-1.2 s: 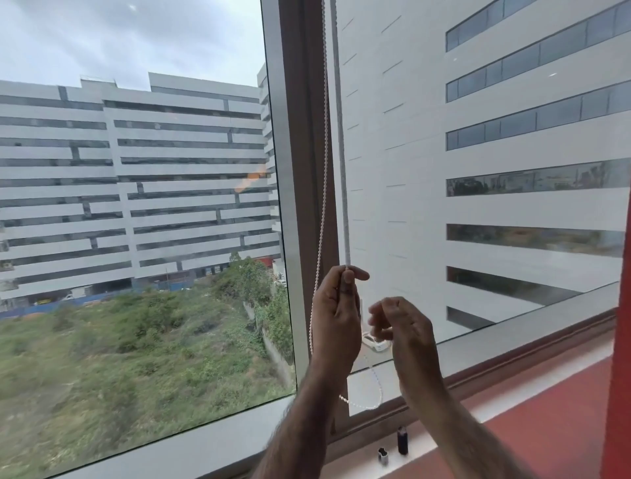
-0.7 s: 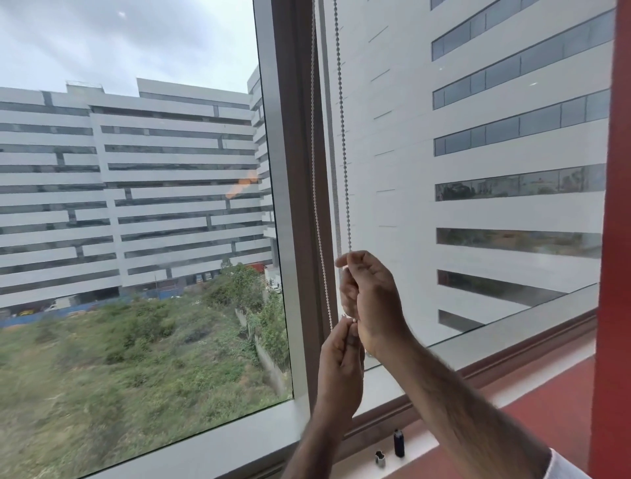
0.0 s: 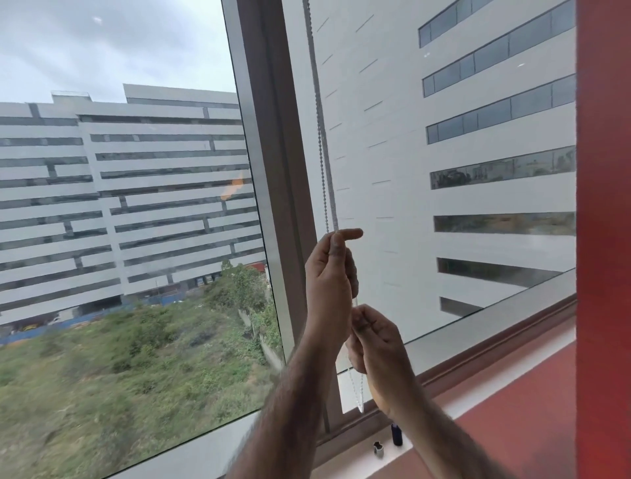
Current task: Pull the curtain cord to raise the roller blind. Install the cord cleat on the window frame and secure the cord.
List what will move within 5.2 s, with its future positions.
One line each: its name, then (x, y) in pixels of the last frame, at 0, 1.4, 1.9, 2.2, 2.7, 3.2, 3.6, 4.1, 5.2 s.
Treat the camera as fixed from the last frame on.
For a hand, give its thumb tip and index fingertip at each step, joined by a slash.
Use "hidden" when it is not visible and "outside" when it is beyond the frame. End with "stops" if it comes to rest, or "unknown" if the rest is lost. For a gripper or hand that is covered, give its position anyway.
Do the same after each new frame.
white beaded blind cord: (325, 198) (310, 253) (304, 287) (293, 296) (291, 287) (297, 275) (302, 275) stops
small silver cord weight cap: (378, 449) (378, 449) (378, 449) (364, 435) (342, 410) (315, 380) (315, 396) (320, 400) hidden
left hand: (338, 236)/(361, 235) (315, 389)/(326, 390) (316, 409)/(327, 404) (313, 403)/(326, 399) (307, 385)/(315, 396) (314, 383)/(321, 389) (312, 379)/(317, 381) (319, 385)/(309, 377) (328, 384)/(336, 382)
right hand: (351, 313)/(347, 336) (358, 390)/(351, 403) (378, 439)/(381, 444) (379, 446)/(377, 441) (369, 442)/(367, 438) (315, 385)/(316, 378) (310, 403)/(308, 391) (319, 407)/(312, 396) (337, 402)/(340, 391)

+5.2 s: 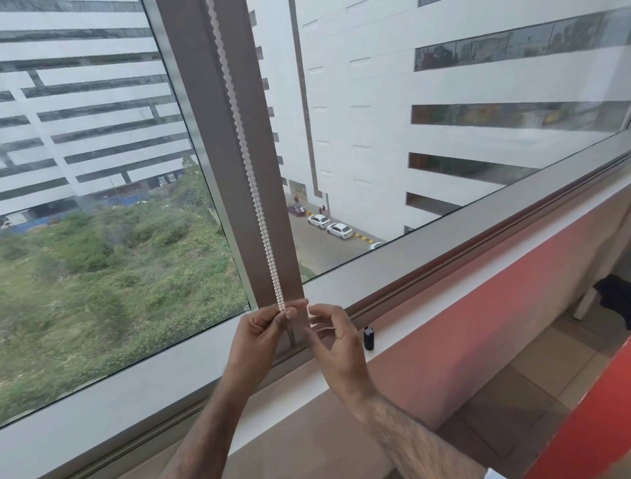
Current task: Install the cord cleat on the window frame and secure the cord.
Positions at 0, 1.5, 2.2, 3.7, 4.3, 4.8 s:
white beaded blind cord: (249, 168) (247, 196) (251, 190) (272, 184) (282, 175) (288, 175)
small silver cord weight cap: hidden (281, 339) (283, 338) hidden (300, 338) (305, 341)
black cylindrical cord weight: (369, 338) (287, 360) (291, 361) (298, 376) (305, 359) (306, 359)
left hand: (292, 310)/(303, 306) (278, 316)/(297, 324) (279, 317)/(298, 326) (299, 330)/(310, 326) (307, 341)/(313, 337) (316, 354)/(317, 345)
right hand: (304, 329)/(309, 316) (282, 373)/(286, 360) (277, 368)/(289, 358) (289, 365)/(286, 363) (295, 365)/(288, 355) (299, 361)/(295, 349)

